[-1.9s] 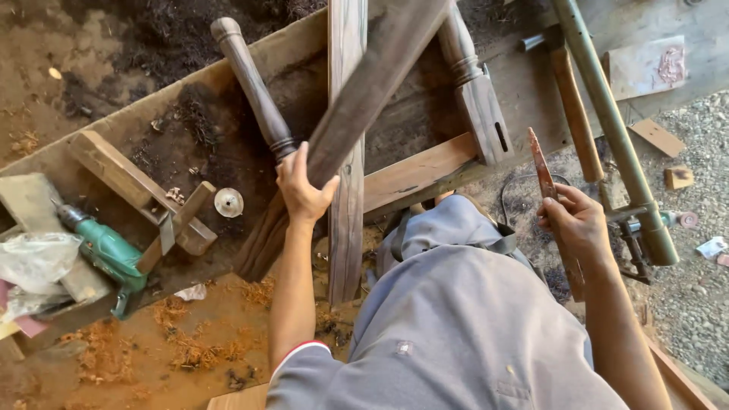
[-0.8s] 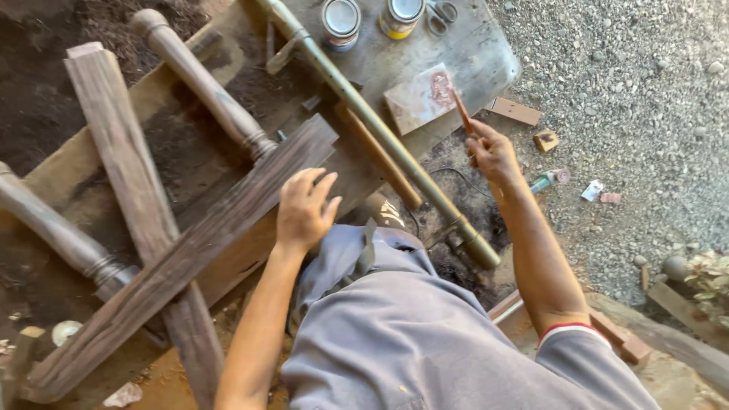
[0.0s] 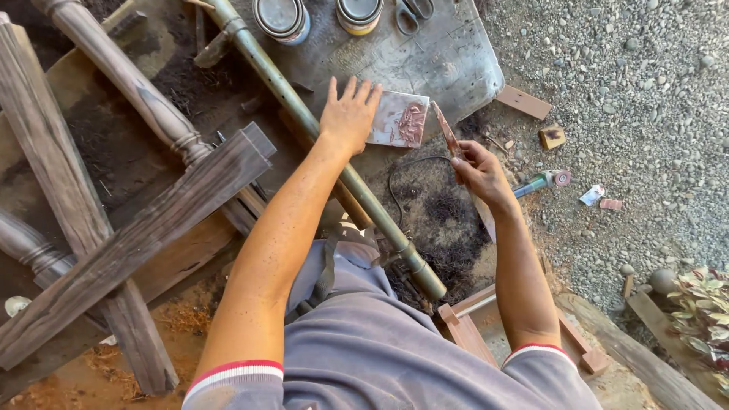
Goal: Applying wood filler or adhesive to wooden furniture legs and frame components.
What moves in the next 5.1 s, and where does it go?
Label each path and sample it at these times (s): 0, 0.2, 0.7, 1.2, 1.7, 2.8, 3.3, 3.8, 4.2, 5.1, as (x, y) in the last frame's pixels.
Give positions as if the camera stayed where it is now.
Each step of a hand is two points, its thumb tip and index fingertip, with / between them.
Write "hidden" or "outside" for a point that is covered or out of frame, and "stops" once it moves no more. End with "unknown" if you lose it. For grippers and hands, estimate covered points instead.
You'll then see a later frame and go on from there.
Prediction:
dark wooden rail with tenon ends: (134, 244) (134, 244) (134, 244) (134, 244) (134, 244) (134, 244) (137, 258) stops
long thin wooden spatula: (469, 177) (473, 166) (492, 173) (442, 150) (356, 123) (359, 117) (351, 104) (344, 96) (346, 91) (359, 117)
left hand: (360, 136)/(380, 82) (365, 149)/(381, 84) (371, 147)/(382, 84) (294, 179)/(268, 135) (323, 205)/(304, 173) (289, 191)/(237, 156) (272, 178)/(236, 142) (273, 177)/(237, 142) (274, 175)/(238, 140) (269, 180)/(238, 139)
right hand: (455, 160)/(452, 143) (459, 159)/(455, 139) (467, 166)/(457, 151) (426, 148)/(413, 135) (343, 127)/(330, 113) (342, 118)/(331, 107) (317, 118)/(307, 110) (308, 113)/(298, 106) (316, 115)/(304, 109) (331, 138)/(312, 134)

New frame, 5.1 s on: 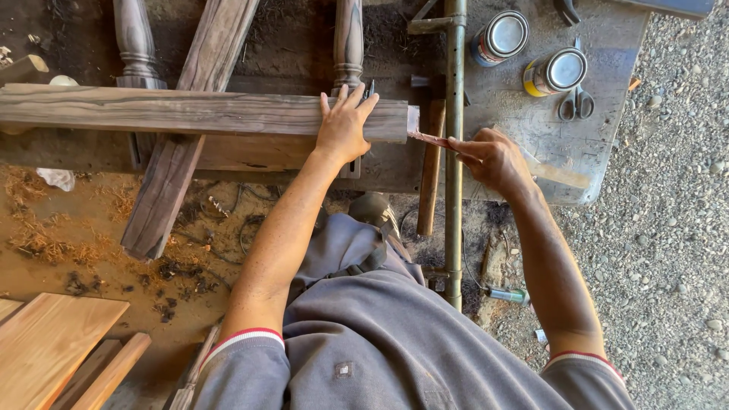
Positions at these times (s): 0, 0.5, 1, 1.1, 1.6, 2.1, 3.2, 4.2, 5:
dark wooden rail with tenon ends: (205, 113) (205, 108) (206, 105) (204, 106) (210, 101) (223, 110) (315, 153) (320, 85) (325, 80)
long thin wooden spatula: (499, 159) (490, 155) (473, 159) (478, 172) (509, 149) (480, 195) (449, 187) (405, 161) (408, 209)
left hand: (365, 146)/(375, 96) (359, 141)/(374, 95) (359, 142)/(373, 97) (358, 144)/(373, 98) (360, 139)/(376, 89) (378, 144)/(377, 85) (429, 159)/(435, 141) (439, 123)/(443, 109) (441, 119)/(444, 104)
right hand: (458, 157)/(449, 142) (456, 153)/(447, 138) (447, 149)/(443, 129) (450, 157)/(446, 136) (464, 138)/(456, 123) (474, 187)/(468, 167) (459, 179)/(487, 167) (425, 142)/(447, 139) (425, 179)/(426, 161)

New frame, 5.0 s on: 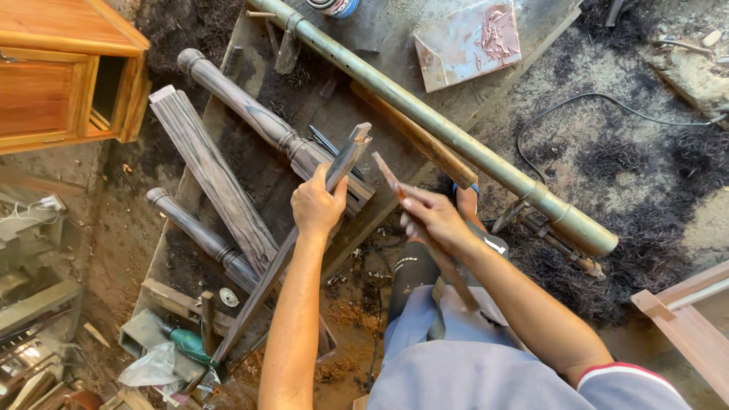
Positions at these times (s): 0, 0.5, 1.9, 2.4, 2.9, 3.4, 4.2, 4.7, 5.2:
dark wooden rail with tenon ends: (289, 247) (289, 245) (298, 238) (299, 238) (300, 256) (302, 250) (283, 261) (285, 264) (280, 260)
long thin wooden spatula: (426, 231) (445, 195) (438, 219) (441, 206) (448, 194) (487, 188) (571, 102) (589, 94) (543, 137)
small mixing board with pink filler: (468, 44) (468, 44) (468, 44) (468, 44) (468, 44) (468, 44) (468, 44) (462, 70) (479, 87)
left hand: (345, 176)/(334, 167) (344, 177)/(332, 169) (346, 182)/(332, 173) (348, 182)/(334, 174) (351, 186)/(337, 185) (351, 178)/(334, 178) (373, 195)/(333, 160) (353, 190)/(330, 155) (340, 179)/(332, 154)
right hand: (406, 201)/(396, 182) (405, 176)/(398, 158) (410, 176)/(394, 167) (412, 190)/(400, 166) (412, 181)/(402, 164) (443, 174)/(425, 156) (526, 82)/(523, 61) (539, 93)/(529, 81) (496, 139)/(476, 123)

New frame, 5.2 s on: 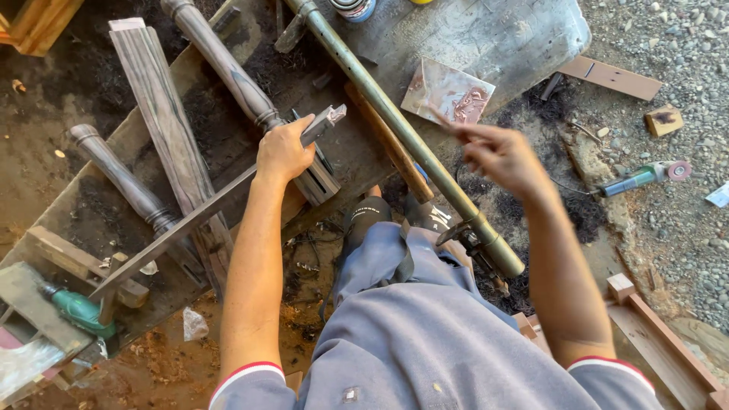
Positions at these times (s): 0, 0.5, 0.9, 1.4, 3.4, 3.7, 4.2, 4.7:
dark wooden rail with tenon ends: (219, 202) (227, 199) (230, 198) (240, 190) (175, 234) (157, 201) (258, 188) (268, 168)
long thin wooden spatula: (501, 159) (392, 187) (403, 188) (393, 196) (526, 128) (532, 162) (529, 151) (560, 133)
left hand: (311, 141)/(311, 114) (318, 141)/(318, 116) (319, 143)/(318, 115) (325, 146)/(323, 117) (125, 215)/(75, 254) (163, 171)/(86, 147) (269, 204)/(269, 154) (367, 143)/(356, 104)
right hand: (465, 149)/(452, 131) (367, 172)/(362, 145) (379, 177)/(373, 152) (372, 183)/(367, 156) (515, 118)/(517, 121) (509, 139)/(508, 126) (519, 130)/(513, 111) (528, 110)/(531, 88)

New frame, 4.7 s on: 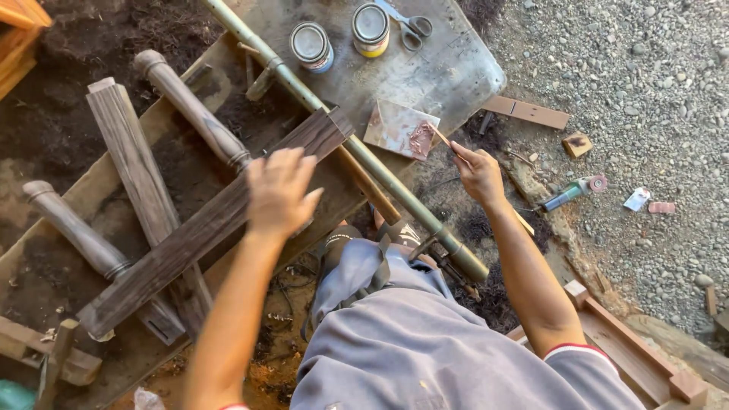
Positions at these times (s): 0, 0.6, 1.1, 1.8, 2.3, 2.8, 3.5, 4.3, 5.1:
dark wooden rail with tenon ends: (219, 219) (219, 219) (219, 219) (211, 246) (211, 249) (214, 248) (216, 242) (205, 239) (211, 236)
long thin wooden spatula: (481, 178) (483, 178) (483, 182) (446, 166) (440, 126) (438, 124) (452, 129) (442, 143) (444, 172)
small mixing board with pink filler: (402, 130) (407, 136) (410, 133) (392, 144) stops
left hand: (319, 192)/(308, 157) (398, 133)/(392, 126) (399, 153)/(396, 133) (317, 206)/(303, 159) (319, 206)/(305, 161) (317, 205)/(304, 160) (315, 202)/(303, 154) (306, 205)/(300, 155) (311, 207)/(304, 156)
right hand: (454, 160)/(454, 143) (450, 163)/(446, 150) (459, 170)/(451, 159) (412, 159)/(398, 154) (404, 143)/(391, 136) (401, 141)/(390, 133) (412, 153)/(398, 147) (411, 159)/(397, 150) (418, 176)/(405, 162)

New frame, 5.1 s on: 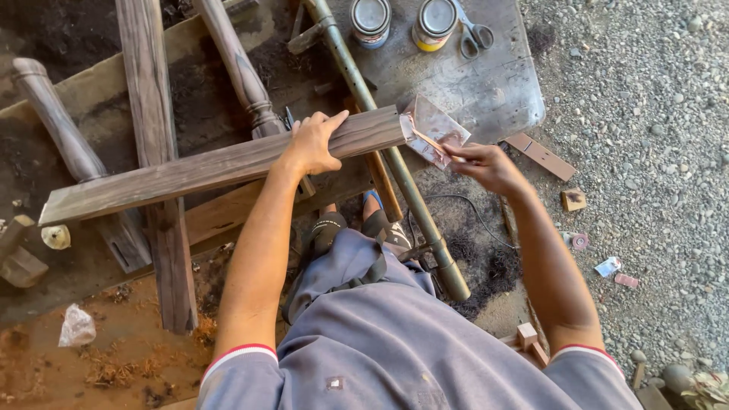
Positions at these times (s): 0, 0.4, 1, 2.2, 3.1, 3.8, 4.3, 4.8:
dark wooden rail with tenon ends: (228, 165) (233, 166) (238, 162) (241, 160) (251, 141) (261, 130) (269, 146) (272, 149)
long thin wooden spatula: (478, 171) (500, 134) (517, 148) (514, 163) (489, 199) (465, 220) (456, 219) (449, 221)
small mixing board with pink filler: (436, 130) (436, 130) (436, 130) (436, 130) (432, 122) (451, 116) stops
left hand: (336, 166)/(345, 112) (336, 165)/(345, 111) (337, 163)/(347, 108) (352, 162)/(353, 104) (438, 126)/(432, 124) (357, 141)/(351, 97) (373, 148)/(364, 125) (376, 152)/(366, 134)
right hand: (451, 168)/(443, 150) (454, 135)/(446, 123) (463, 157)/(450, 150) (466, 151)/(460, 134) (460, 180)/(457, 164) (462, 200)/(458, 175) (439, 193)/(435, 170) (433, 197)/(430, 177)

